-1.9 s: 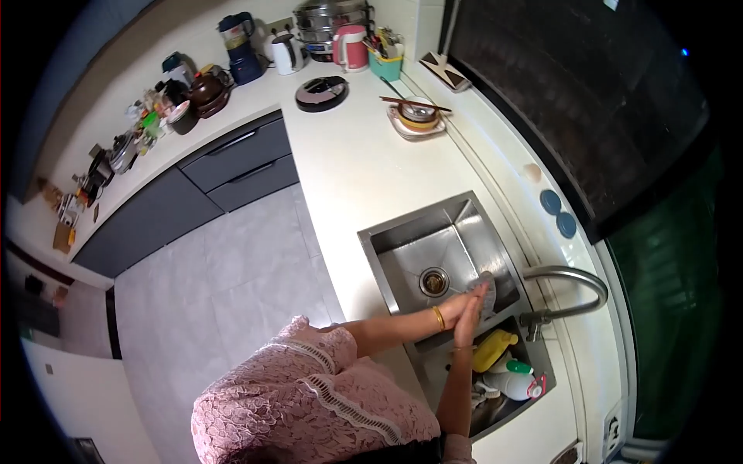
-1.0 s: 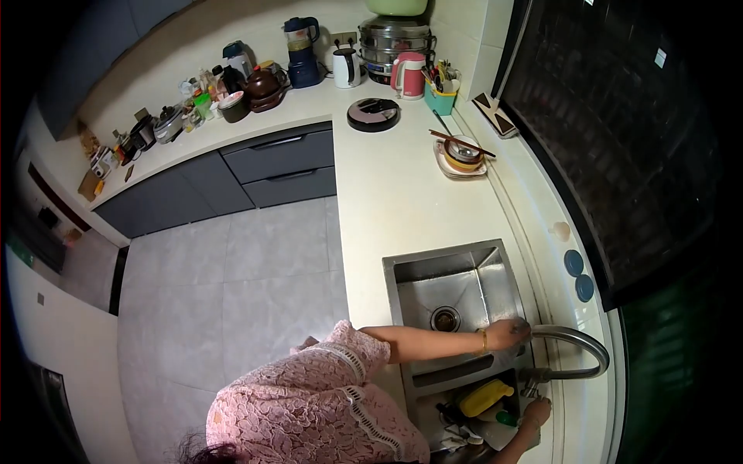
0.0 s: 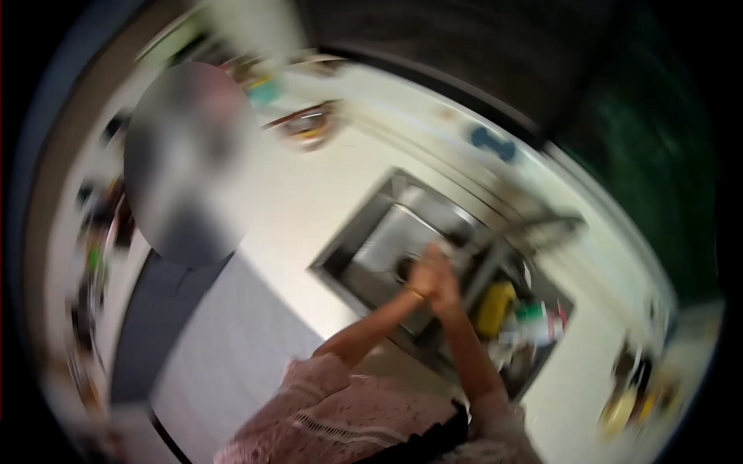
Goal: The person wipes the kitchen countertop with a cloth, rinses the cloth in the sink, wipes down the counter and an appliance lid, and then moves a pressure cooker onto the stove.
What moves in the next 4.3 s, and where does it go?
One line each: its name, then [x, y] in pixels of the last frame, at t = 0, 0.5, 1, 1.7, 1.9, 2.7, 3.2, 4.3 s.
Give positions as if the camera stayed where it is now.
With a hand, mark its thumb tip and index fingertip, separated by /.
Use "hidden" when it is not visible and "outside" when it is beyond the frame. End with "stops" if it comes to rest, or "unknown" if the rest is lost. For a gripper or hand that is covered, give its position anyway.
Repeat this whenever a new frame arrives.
gray cleaning cloth: [439, 255] [428, 270] [426, 264] [426, 258] [432, 263] [426, 270] [438, 269] [425, 270]
left hand: [438, 264]/[434, 253] [431, 256]/[431, 254] [424, 256]/[424, 253] [423, 250]/[433, 249] [432, 263]/[442, 263] [425, 263]/[433, 264] [442, 272]/[439, 267] [431, 262]/[434, 268]
right hand: [439, 263]/[439, 253] [440, 258]/[439, 253] [438, 256]/[435, 248] [425, 259]/[423, 248] [442, 254]/[431, 249] [428, 263]/[425, 269] [446, 265]/[435, 263] [434, 267]/[430, 263]

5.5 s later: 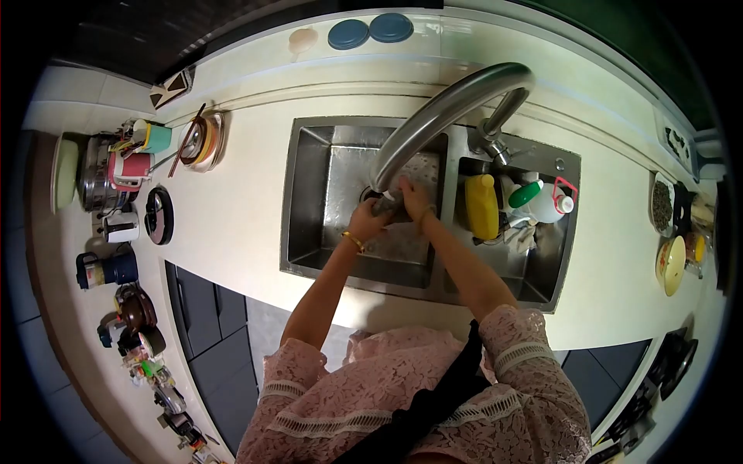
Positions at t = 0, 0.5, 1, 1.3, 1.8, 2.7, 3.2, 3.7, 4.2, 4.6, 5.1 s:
gray cleaning cloth: [389, 206] [388, 206] [371, 210] [371, 200] [364, 208] [395, 205] [399, 204] [377, 203] [371, 205] [368, 229] [384, 209]
left hand: [390, 206]/[383, 205] [376, 189]/[372, 190] [338, 192]/[344, 198] [357, 204]/[362, 197] [357, 198]/[374, 213] [397, 208]/[392, 201] [397, 204]/[396, 192] [363, 192]/[368, 183] [376, 194]/[387, 203] [362, 211]/[376, 228] [389, 213]/[381, 212]
right hand: [401, 177]/[398, 188] [396, 217]/[408, 197] [379, 214]/[387, 201] [385, 191]/[388, 177] [374, 196]/[364, 189] [401, 177]/[398, 180] [402, 186]/[394, 186] [391, 191]/[385, 183] [389, 207]/[387, 192] [353, 203]/[341, 198] [387, 177]/[379, 184]

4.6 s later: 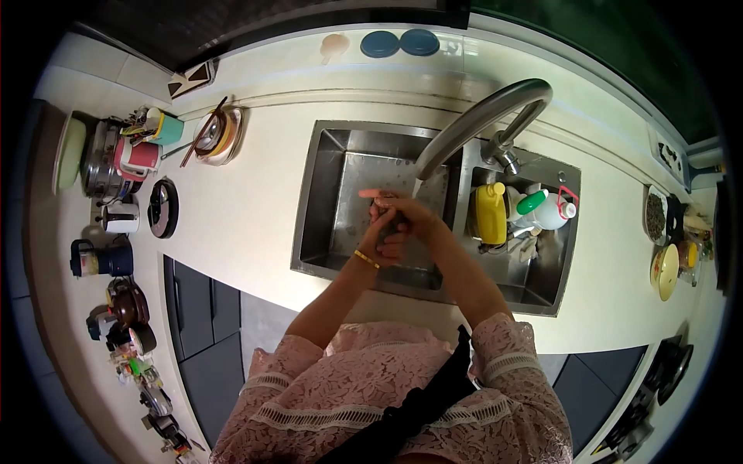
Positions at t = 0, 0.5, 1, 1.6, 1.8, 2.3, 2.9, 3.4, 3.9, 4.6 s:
gray cleaning cloth: [392, 225] [403, 211] [435, 208] [403, 194] [404, 193] [393, 208] [412, 227] [461, 133] [448, 282] [440, 271]
left hand: [387, 208]/[401, 225] [408, 215]/[399, 214] [427, 210]/[436, 186] [406, 179]/[413, 184] [401, 178]/[411, 179] [398, 217]/[402, 221] [414, 237]/[404, 232] [433, 217]/[424, 197] [410, 201]/[412, 200] [397, 212]/[402, 212]
right hand: [381, 199]/[367, 195] [408, 180]/[399, 186] [449, 181]/[425, 180] [426, 204]/[419, 186] [441, 211]/[436, 199] [386, 195]/[373, 189] [423, 195]/[416, 203] [455, 143]/[454, 135] [447, 275]/[448, 271] [443, 284]/[449, 281]

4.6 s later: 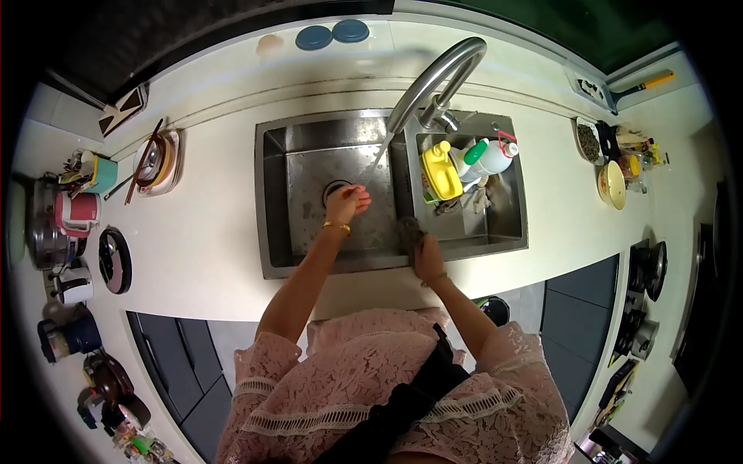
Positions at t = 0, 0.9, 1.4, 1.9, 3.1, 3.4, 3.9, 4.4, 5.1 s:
gray cleaning cloth: [411, 235] [394, 112] [420, 254] [519, 263] [497, 113] [427, 94] [405, 109] [490, 120] [262, 283]
left hand: [359, 188]/[363, 187] [363, 166]/[367, 165] [362, 160]/[365, 155] [364, 150]/[372, 151] [364, 148]/[366, 148] [369, 161]/[372, 162] [366, 173]/[370, 171] [366, 190]/[363, 184] [263, 210]/[270, 206]
right hand: [418, 247]/[422, 242] [397, 123]/[398, 113] [428, 263]/[435, 255] [521, 269]/[533, 261] [503, 118]/[496, 110] [437, 92]/[423, 93] [422, 104]/[411, 101] [497, 124]/[500, 119] [287, 304]/[271, 298]

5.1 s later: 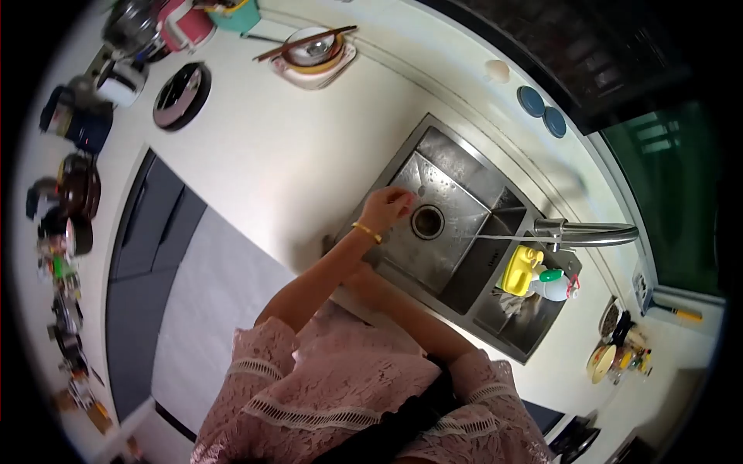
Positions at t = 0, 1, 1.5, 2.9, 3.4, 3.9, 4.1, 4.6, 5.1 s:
gray cleaning cloth: [334, 246] [417, 95] [318, 170] [556, 203] [510, 172] [480, 288] [460, 317] [396, 281] [363, 232]
left hand: [408, 196]/[412, 196] [377, 139]/[383, 142] [321, 130]/[328, 129] [477, 233]/[477, 232] [430, 233]/[433, 235] [456, 247]/[457, 246] [458, 262]/[460, 267] [398, 237]/[406, 253] [349, 242]/[352, 225]
right hand: [343, 281]/[333, 265] [417, 107]/[425, 94] [297, 206]/[292, 199] [552, 211]/[561, 201] [514, 179]/[506, 174] [476, 295]/[486, 279] [465, 311]/[467, 305] [413, 263]/[403, 259] [376, 231]/[367, 221]

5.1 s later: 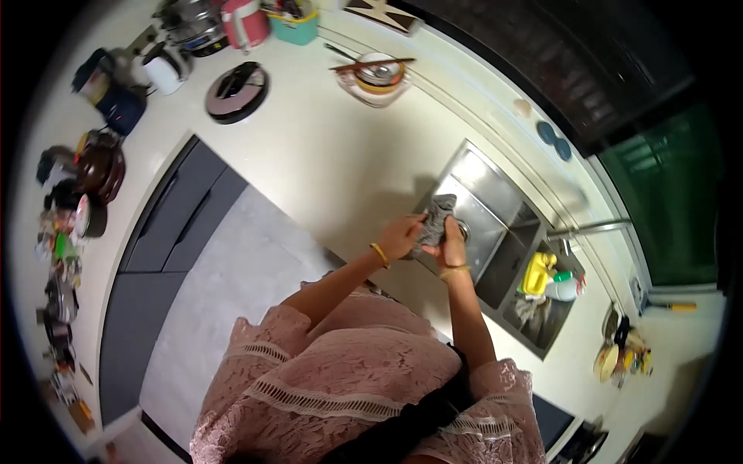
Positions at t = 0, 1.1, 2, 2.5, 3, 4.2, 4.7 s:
gray cleaning cloth: [435, 220] [381, 186] [253, 95] [256, 66] [245, 81] [239, 71] [249, 89]
left hand: [425, 228]/[424, 216] [302, 194]/[301, 190] [218, 104]/[214, 101] [233, 79]/[227, 73] [231, 82]/[226, 72] [227, 90]/[235, 80] [238, 79]/[244, 66]
right hand: [448, 218]/[436, 213] [363, 193]/[385, 183] [255, 99]/[257, 90] [248, 76]/[248, 63] [234, 99]/[235, 88] [240, 75]/[236, 75] [241, 94]/[242, 87]

